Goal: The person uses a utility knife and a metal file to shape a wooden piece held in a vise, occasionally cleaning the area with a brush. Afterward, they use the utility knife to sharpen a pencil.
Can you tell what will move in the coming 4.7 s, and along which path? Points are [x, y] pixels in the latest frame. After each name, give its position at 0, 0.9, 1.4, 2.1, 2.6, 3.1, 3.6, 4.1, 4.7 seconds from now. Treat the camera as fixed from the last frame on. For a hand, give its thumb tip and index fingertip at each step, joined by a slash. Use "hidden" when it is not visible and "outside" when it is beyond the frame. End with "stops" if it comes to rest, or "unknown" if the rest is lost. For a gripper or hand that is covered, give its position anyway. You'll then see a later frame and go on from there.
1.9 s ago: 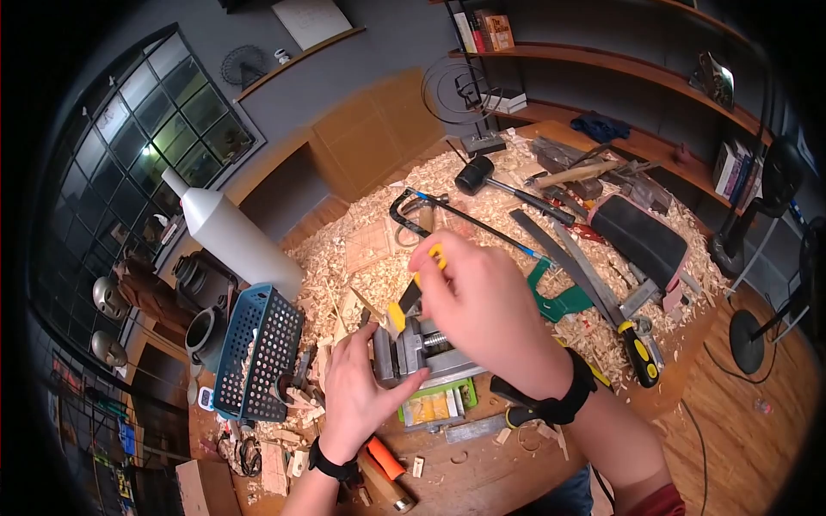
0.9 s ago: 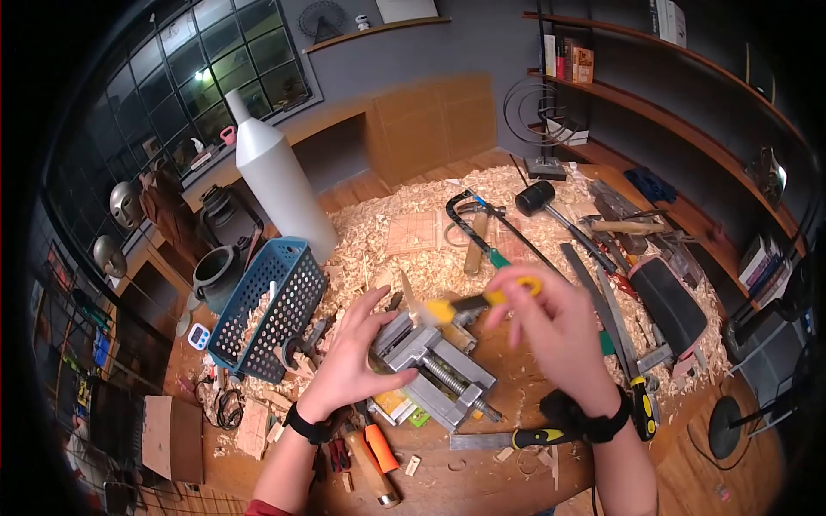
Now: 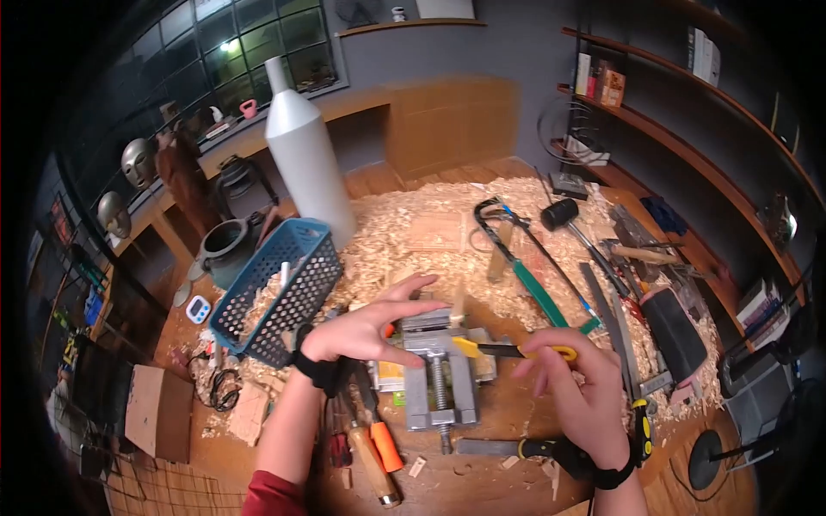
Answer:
small yellow and black brush: [503, 350] [456, 364] [523, 390] [520, 417] stops
grey metal cross-slide vise: [436, 368] [373, 395] [382, 417] stops
left hand: [418, 369]/[446, 308] [419, 363]/[436, 305] [441, 320]/[447, 304] [455, 320]/[445, 306] stops
right hand: [554, 341]/[537, 334] [544, 336]/[528, 332] [574, 365]/[561, 363] [518, 361]/[520, 346] [518, 368]/[521, 364] [414, 456]/[434, 454] [438, 453]/[462, 457] [394, 448]/[396, 443] [440, 485]/[445, 481]

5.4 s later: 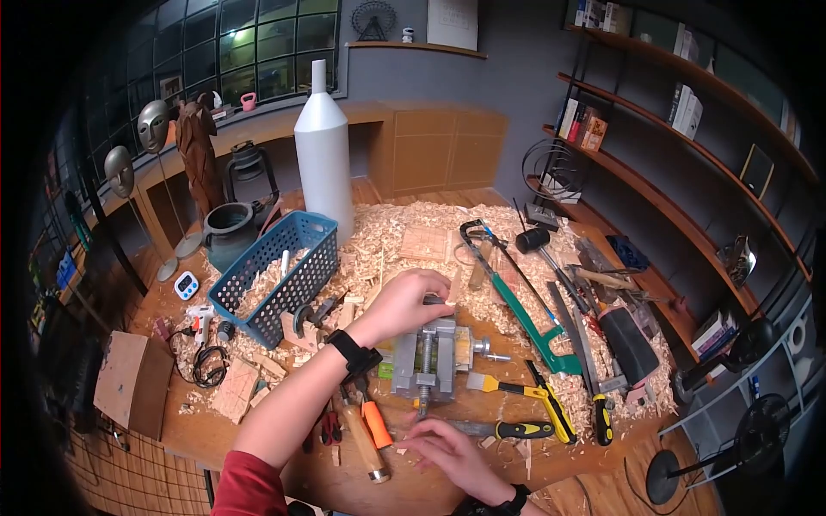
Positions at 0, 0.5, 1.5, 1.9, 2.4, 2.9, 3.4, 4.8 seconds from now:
small carved wooden dagger: [456, 288] [461, 290] [470, 321] [473, 357] [483, 337] [480, 349] [492, 360] [499, 369]
left hand: [448, 310]/[442, 301] [453, 314]/[444, 304] [474, 360]/[481, 356] [467, 373]/[481, 372] [464, 386]/[478, 377] [464, 388]/[484, 392] [469, 401]/[487, 400] [473, 406]/[494, 416]
right hand: [418, 437]/[409, 432] [386, 414]/[388, 403] [473, 378]/[466, 374] [487, 380]/[459, 399] [483, 392]/[490, 366] [485, 388]/[491, 363] [479, 396]/[484, 372] [491, 385]/[480, 380]

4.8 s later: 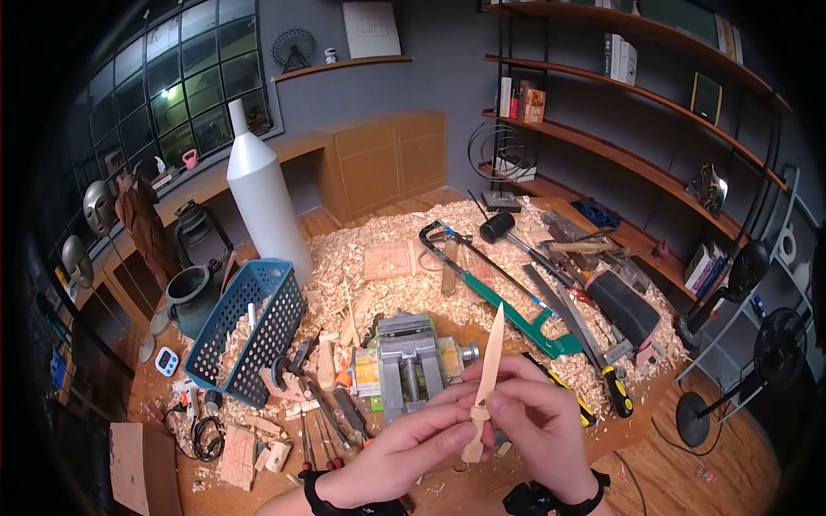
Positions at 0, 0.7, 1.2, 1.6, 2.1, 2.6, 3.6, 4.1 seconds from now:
small carved wooden dagger: [487, 383] [510, 383] [510, 399] [502, 394] [467, 428] [392, 441] [323, 456] [344, 460]
left hand: [468, 431]/[495, 435] [469, 436]/[474, 426] [450, 420]/[451, 396] [444, 414]/[452, 396] [457, 436]/[450, 425] [399, 450]/[408, 452] [323, 477]/[316, 480] [344, 479]/[340, 484]
right hand: [483, 403]/[470, 399] [499, 396]/[491, 392] [511, 423]/[525, 376] [573, 431]/[576, 411] [494, 442]/[499, 432] [456, 468]/[452, 453] [550, 448]/[555, 411] [565, 447]/[566, 417]

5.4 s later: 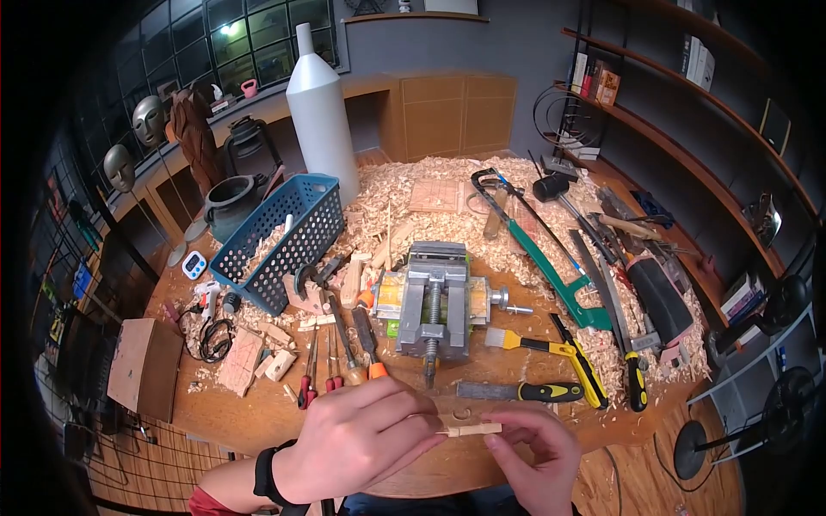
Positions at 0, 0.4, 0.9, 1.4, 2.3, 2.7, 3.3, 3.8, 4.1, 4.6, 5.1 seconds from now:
small carved wooden dagger: [462, 431] [464, 428] [460, 404] [493, 395] [398, 304] [426, 337] [424, 333] [410, 321] [402, 314] [395, 299] [413, 312]
left hand: [431, 439]/[427, 426] [407, 423]/[406, 412] [403, 404]/[389, 387] [357, 384]/[352, 373] [397, 341]/[441, 351] [406, 374]/[437, 399] [416, 398]/[442, 409] [396, 380]/[419, 400] [393, 365]/[421, 384] [392, 351]/[418, 370] [406, 370]/[425, 390]
right hand: [488, 438]/[491, 415] [498, 445]/[503, 417] [515, 413]/[522, 393] [545, 401]/[543, 386] [503, 393]/[503, 358] [430, 383]/[426, 359] [424, 369]/[423, 356] [462, 395]/[452, 375] [518, 414]/[520, 382] [497, 409]/[485, 400] [496, 408]/[483, 398]

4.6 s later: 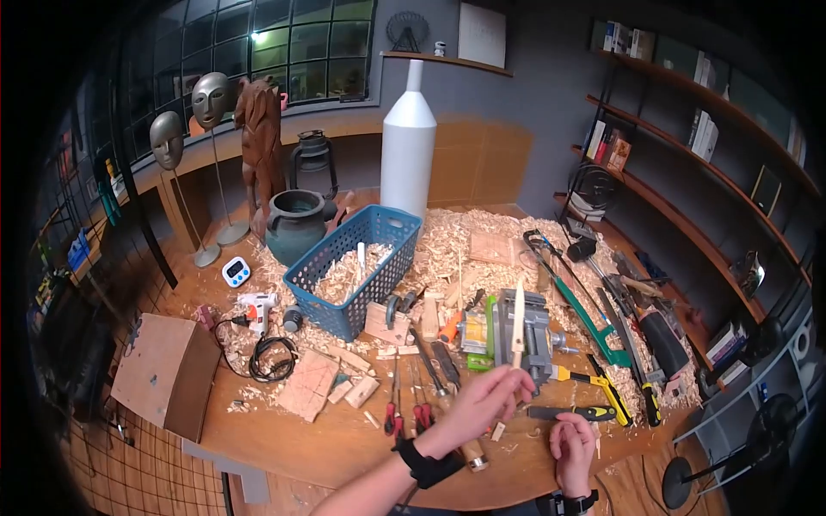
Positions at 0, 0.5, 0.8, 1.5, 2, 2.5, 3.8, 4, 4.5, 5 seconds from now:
small carved wooden dagger: [518, 333] [529, 344] [501, 320] [388, 337] [406, 334] [510, 328] [573, 370] [568, 369] [533, 348] [539, 368]
black pencil: [413, 298] [413, 298] [413, 298] [423, 295] [431, 292] [604, 339] [578, 427] [575, 423] [569, 436] [570, 430]
left hand: [516, 374]/[530, 389] [528, 388]/[535, 405] [506, 361]/[513, 382] [389, 381]/[413, 404] [402, 380]/[424, 407] [507, 380]/[516, 403] [565, 429]/[567, 428] [561, 428]/[564, 429] [527, 389]/[528, 404] unknown
right hand: [568, 422]/[558, 417] [563, 424]/[552, 416] [555, 431]/[546, 425] [430, 305]/[421, 298] [441, 278]/[442, 275] [627, 326]/[605, 338] [592, 419]/[581, 413] [593, 423]/[583, 411] [577, 442]/[563, 426] unknown

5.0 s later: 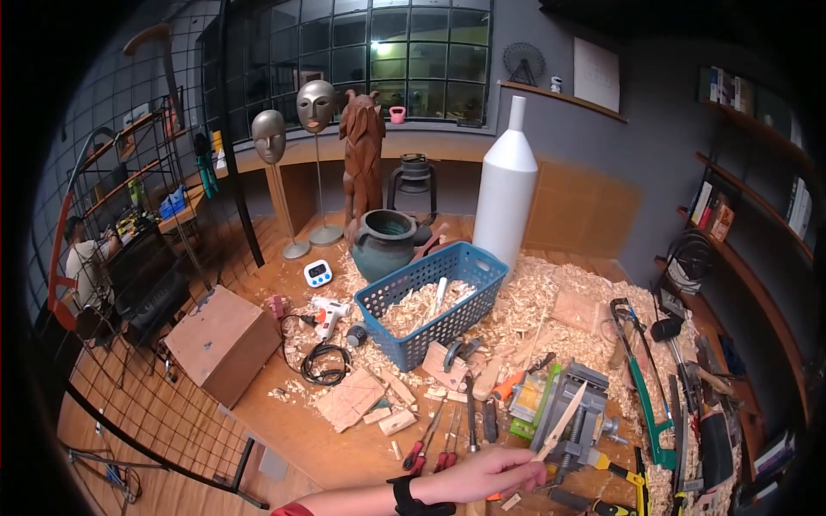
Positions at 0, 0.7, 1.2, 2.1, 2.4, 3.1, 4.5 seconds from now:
small carved wooden dagger: [570, 457] [568, 485] [570, 480] [453, 406] stops
black pencil: outside outside outside [556, 515] outside outside outside
yellow and black utility knife: [641, 488] [641, 488] [641, 488] [641, 488] [641, 488] [645, 483] outside

